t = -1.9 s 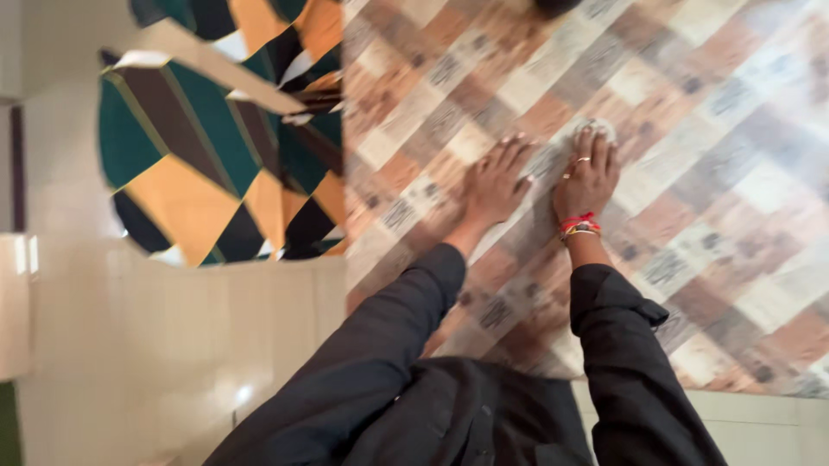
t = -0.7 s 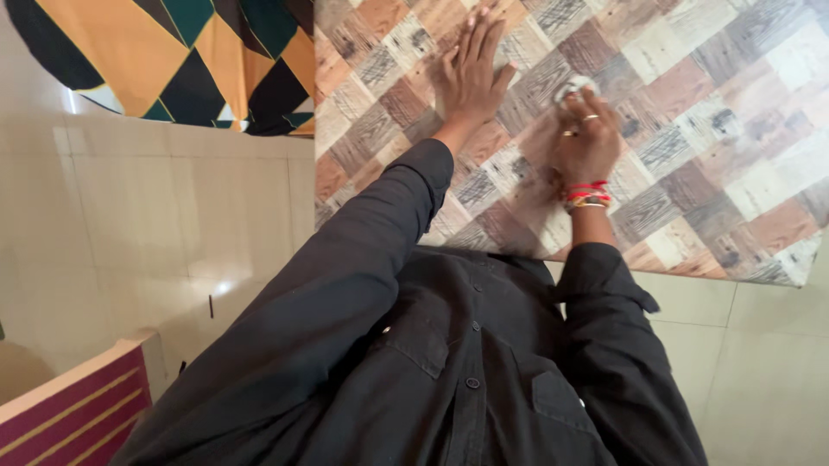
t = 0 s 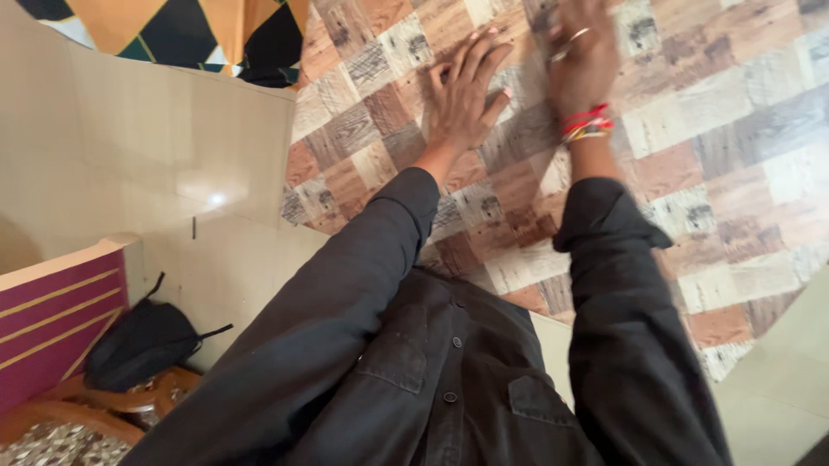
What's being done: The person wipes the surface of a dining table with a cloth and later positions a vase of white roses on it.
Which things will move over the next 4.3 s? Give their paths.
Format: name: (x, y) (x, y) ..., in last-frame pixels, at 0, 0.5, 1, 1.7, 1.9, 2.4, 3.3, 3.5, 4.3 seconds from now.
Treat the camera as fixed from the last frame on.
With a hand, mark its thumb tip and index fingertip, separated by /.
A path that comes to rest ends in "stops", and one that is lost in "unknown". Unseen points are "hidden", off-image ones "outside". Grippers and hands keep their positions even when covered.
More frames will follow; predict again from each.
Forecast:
crumpled white cloth: (584, 105) (599, 107) (575, 120) (565, 126) (512, 103) (688, 58) hidden hidden (536, 72)
left hand: (509, 93)/(505, 46) (520, 80)/(511, 29) (523, 85)/(537, 22) (506, 79)/(519, 44) (518, 62)/(525, 33) (518, 88)/(527, 26) (523, 76)/(531, 30) (528, 67)/(537, 24) (517, 30)/outside
right hand: (568, 33)/(563, 6) (581, 129)/(587, 106) (557, 135)/(565, 121) (542, 129)/(545, 117) (499, 127)/(498, 100) (677, 76)/(689, 56) outside outside (524, 125)/(532, 71)

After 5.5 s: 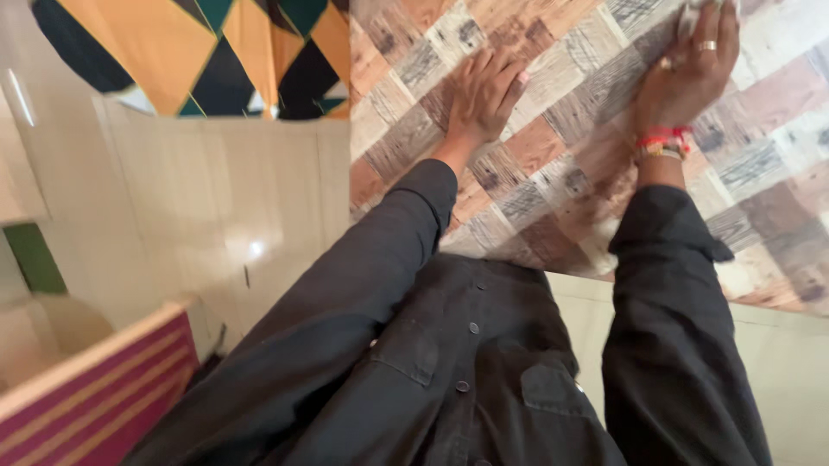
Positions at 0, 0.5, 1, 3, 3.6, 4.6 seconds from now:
crumpled white cloth: (700, 16) (526, 40) hidden (495, 73) (485, 104) hidden
left hand: (523, 76)/(519, 63) (520, 56)/(500, 43) (524, 53)/(504, 42) (492, 47)/(483, 37) (488, 36)/(483, 28) (493, 28)/(481, 6)
right hand: (688, 51)/(707, 9) (550, 66)/(527, 49) unknown

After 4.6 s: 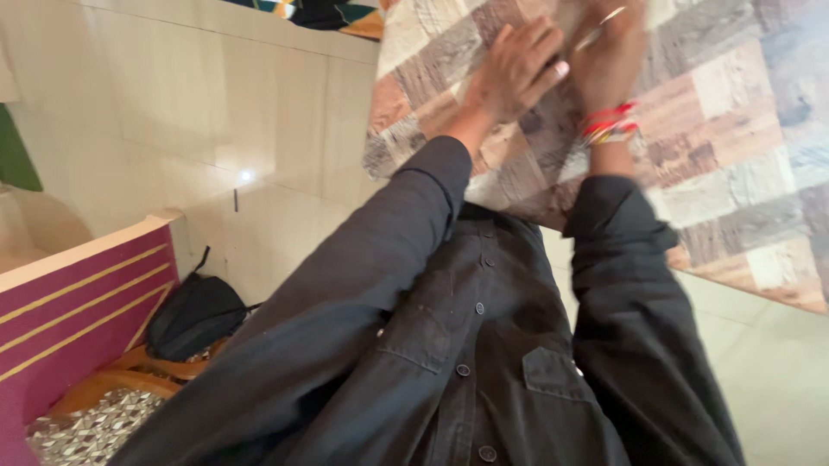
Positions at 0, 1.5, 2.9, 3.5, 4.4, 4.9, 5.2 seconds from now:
crumpled white cloth: hidden (588, 93) (679, 104) outside (662, 98) (598, 87) (669, 105)
left hand: (563, 67)/(555, 36) (571, 86)/(568, 69) (606, 24)/(589, 15) (603, 57)/(592, 35) (622, 38)/(614, 16) (602, 70)/(641, 25) (613, 50)/(642, 26)
right hand: (583, 47)/(579, 24) (585, 140)/(587, 97) (657, 119)/(673, 89) outside (630, 129)/(648, 96) (560, 108)/(581, 75) (641, 114)/(669, 95)

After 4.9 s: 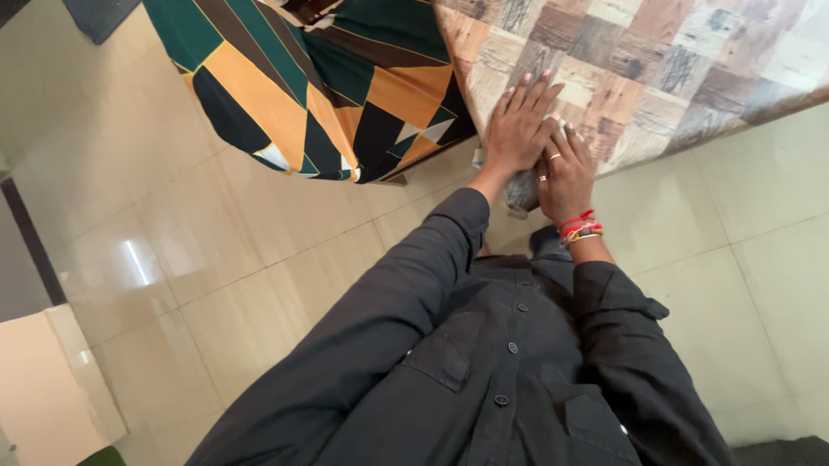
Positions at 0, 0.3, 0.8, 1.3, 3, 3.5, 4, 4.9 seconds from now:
crumpled white cloth: (560, 129) (615, 109) (628, 95) (589, 132) (533, 128) hidden hidden (522, 1)
left hand: (552, 118)/(556, 81) (549, 104)/(556, 80) (559, 96)/(561, 84) (574, 99)/(565, 85) (515, 57)/(513, 57) unknown
right hand: (544, 157)/(542, 130) (601, 126)/(609, 104) (619, 124)/(616, 102) (589, 148)/(589, 133) (537, 129)/(531, 123) unknown

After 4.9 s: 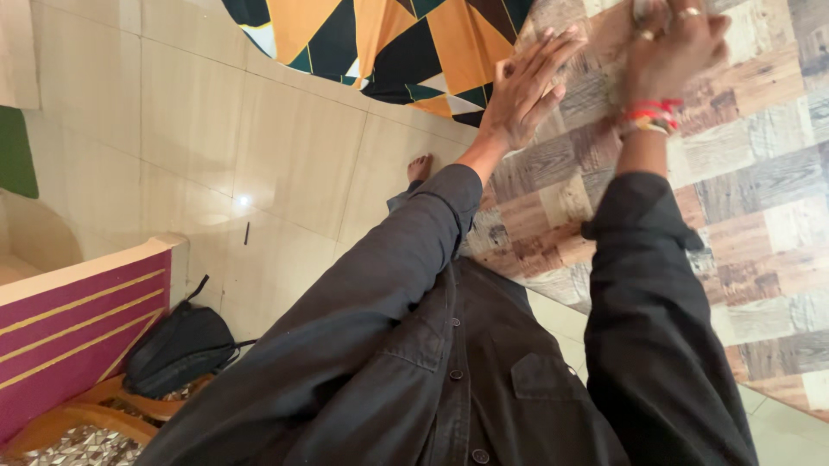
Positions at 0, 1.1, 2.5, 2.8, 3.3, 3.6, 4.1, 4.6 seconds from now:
crumpled white cloth: (650, 10) (624, 33) (624, 119) (637, 97) outside outside outside outside
left hand: (568, 92)/(577, 38) (573, 77)/(593, 40) (600, 99)/(643, 51) (626, 61)/(640, 31) outside outside outside outside
right hand: (651, 26)/(655, 13) (619, 40)/(626, 35) (581, 123)/(627, 112) (602, 114)/(641, 95) outside outside outside outside

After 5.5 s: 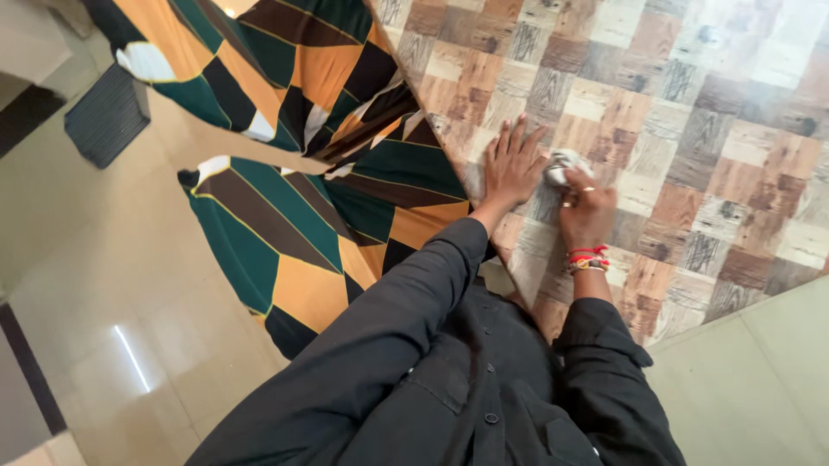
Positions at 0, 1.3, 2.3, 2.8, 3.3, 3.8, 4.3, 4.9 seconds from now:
crumpled white cloth: (565, 168) outside (512, 51) (520, 56) (524, 48) (523, 48) (547, 18) (510, 54)
left hand: (547, 156)/(543, 125) (491, 24)/outside (484, 30)/outside (480, 34)/outside (486, 30)/outside stops
right hand: (570, 192)/(564, 173) outside (523, 65)/(521, 44) (526, 70)/(527, 51) (531, 65)/(532, 44) (518, 65)/(524, 50) (538, 33)/(552, 17) (505, 64)/(512, 43)

